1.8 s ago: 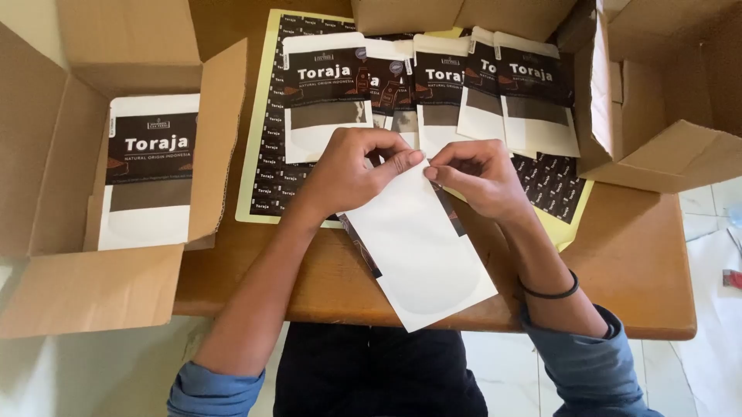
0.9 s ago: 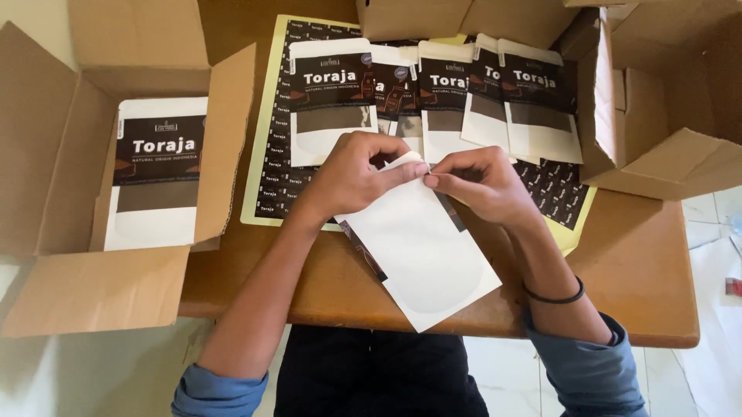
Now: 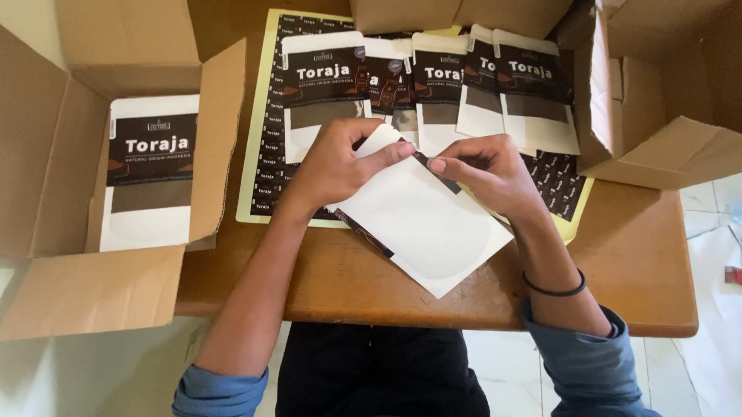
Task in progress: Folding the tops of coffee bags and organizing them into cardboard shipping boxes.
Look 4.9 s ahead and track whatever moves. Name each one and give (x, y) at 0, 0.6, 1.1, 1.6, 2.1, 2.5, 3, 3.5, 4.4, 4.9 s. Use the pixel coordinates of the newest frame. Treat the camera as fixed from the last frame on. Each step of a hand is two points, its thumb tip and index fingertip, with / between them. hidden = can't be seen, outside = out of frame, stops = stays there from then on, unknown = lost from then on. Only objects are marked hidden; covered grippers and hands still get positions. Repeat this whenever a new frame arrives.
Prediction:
white coffee pouch with dark Toraja label: (416, 212) (410, 189) (405, 183) (409, 182) (415, 187) (417, 191) (417, 197) (420, 204) (435, 170) (421, 186)
left hand: (412, 147)/(401, 162) (391, 116)/(376, 149) (372, 103)/(363, 144) (376, 105)/(374, 114) (380, 112)/(379, 121) (384, 115)/(383, 124) (392, 119)/(388, 127) (400, 124)/(394, 131) (396, 119)/(393, 117) (399, 120)/(400, 116)
right hand: (432, 165)/(431, 174) (449, 161)/(448, 161) (450, 163)/(447, 160) (449, 159)/(446, 158) (450, 167)/(450, 165) (449, 168)/(448, 167) (444, 163)/(443, 165) (442, 170)/(438, 169) (468, 132)/(465, 126) (462, 132)/(460, 138)

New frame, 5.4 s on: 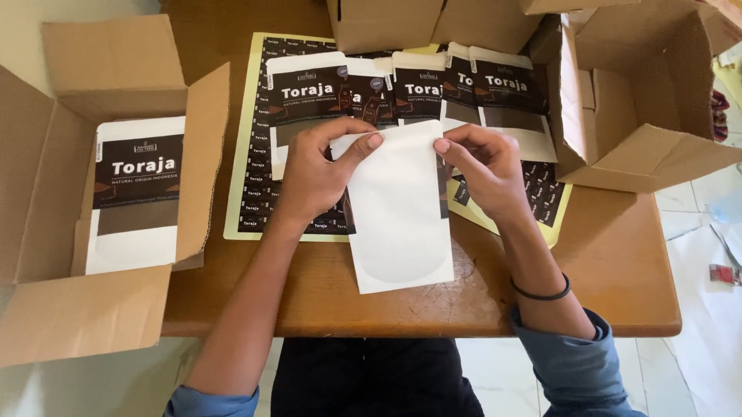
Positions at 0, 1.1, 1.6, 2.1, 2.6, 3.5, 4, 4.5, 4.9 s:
white coffee pouch with dark Toraja label: (397, 205) (393, 162) (396, 144) (397, 142) (406, 130) (405, 123) (422, 141) (408, 161) (410, 171)
left hand: (378, 137)/(381, 134) (348, 118)/(359, 147) (357, 120)/(351, 168) (346, 119)/(351, 173) (350, 126)/(367, 163) (402, 182)/(389, 170) (408, 186)/(400, 168) (410, 188)/(391, 174) (408, 193)/(393, 172)
right hand: (434, 145)/(433, 151) (444, 130)/(432, 160) (443, 142)/(437, 172) (439, 142)/(441, 177) (442, 138)/(456, 180) (416, 183)/(419, 137) (420, 179)/(425, 160) (415, 179)/(419, 160) (423, 179)/(431, 158)

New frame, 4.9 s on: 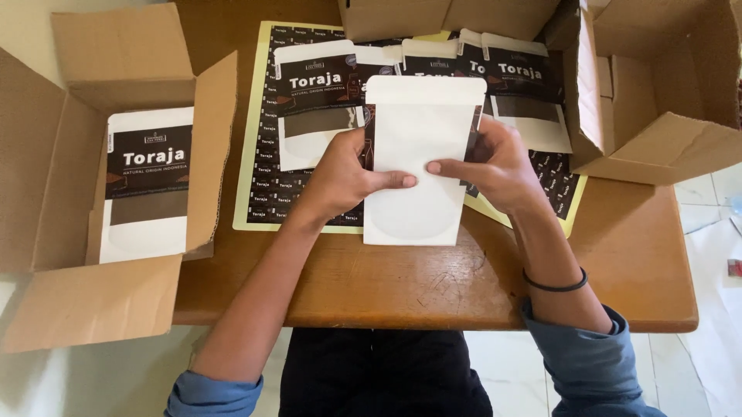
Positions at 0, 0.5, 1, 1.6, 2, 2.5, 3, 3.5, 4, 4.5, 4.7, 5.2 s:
white coffee pouch with dark Toraja label: (420, 161) (419, 176) (426, 187) (424, 185) (410, 183) (410, 191) (418, 195) (422, 190) (420, 189) (418, 183) (419, 180) (413, 171)
left hand: (418, 183)/(402, 162) (422, 169)/(405, 162) (425, 151)/(381, 187) (423, 150)/(390, 185) (426, 164)/(391, 137) (409, 139)/(383, 168) (412, 138)/(393, 166) (378, 118)/(380, 165) (365, 113)/(370, 164) (409, 130)/(375, 174) (412, 137)/(383, 171) (396, 124)/(372, 162)
right hand: (433, 169)/(442, 147) (421, 152)/(434, 131) (426, 145)/(441, 135) (431, 149)/(444, 135) (418, 166)/(426, 129) (411, 150)/(427, 136) (427, 140)/(437, 144) (460, 122)/(453, 144) (484, 117)/(468, 157) (418, 136)/(429, 148) (443, 125)/(440, 146) (422, 134)/(430, 153)

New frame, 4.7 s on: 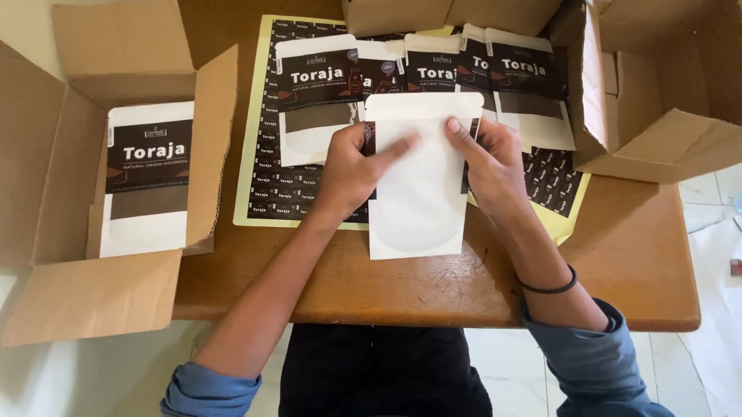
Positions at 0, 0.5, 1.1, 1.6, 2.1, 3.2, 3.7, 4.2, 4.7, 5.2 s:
white coffee pouch with dark Toraja label: (420, 176) (415, 167) (418, 155) (415, 145) (418, 139) (416, 117) (425, 105) (423, 94) (423, 88) (416, 73)
left hand: (413, 133)/(383, 167) (397, 119)/(373, 158) (395, 117)/(372, 158) (414, 135)/(387, 158) (427, 157)/(400, 154) (390, 118)/(382, 151) (423, 141)/(405, 142) (427, 150)/(403, 139) (390, 131)/(394, 141) (377, 124)/(385, 144)
right hand: (445, 120)/(441, 142) (423, 129)/(432, 148) (417, 129)/(424, 152) (413, 142)/(424, 154) (443, 111)/(431, 134) (427, 124)/(428, 131) (417, 129)/(426, 132) (445, 124)/(442, 127) (456, 122)/(446, 128) (444, 117)/(436, 119)

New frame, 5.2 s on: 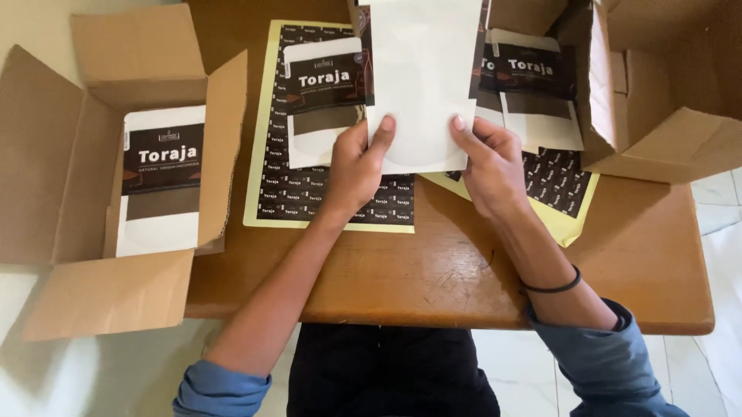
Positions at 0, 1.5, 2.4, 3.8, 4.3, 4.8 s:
white coffee pouch with dark Toraja label: (421, 74) (422, 85) (414, 71) (423, 109) (424, 131) (423, 149)
left hand: (383, 125)/(390, 144) (405, 165)/(401, 148) (401, 149)/(394, 131) (418, 169)/(406, 143) (419, 165)/(412, 149) (408, 162)/(393, 165)
right hand: (448, 117)/(440, 119) (444, 174)/(443, 120) (434, 153)/(433, 136) (425, 156)/(429, 126) (434, 154)/(436, 133) (438, 155)/(437, 143)

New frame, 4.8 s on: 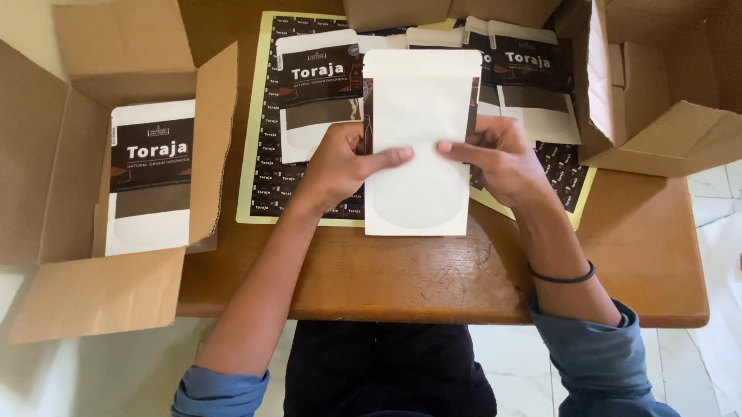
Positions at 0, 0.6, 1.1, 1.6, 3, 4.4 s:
white coffee pouch with dark Toraja label: (420, 144) (418, 159) (416, 178) (418, 191) (422, 197) (435, 188)
left hand: (405, 157)/(389, 160) (407, 156)/(393, 168) (415, 165)/(401, 154) (418, 163)/(400, 150) (383, 133)/(384, 160) (414, 154)/(418, 114)
right hand: (435, 150)/(434, 137) (427, 150)/(429, 135) (420, 157)/(425, 139) (415, 151)/(422, 126) (462, 131)/(448, 133) (501, 89)/(460, 98)

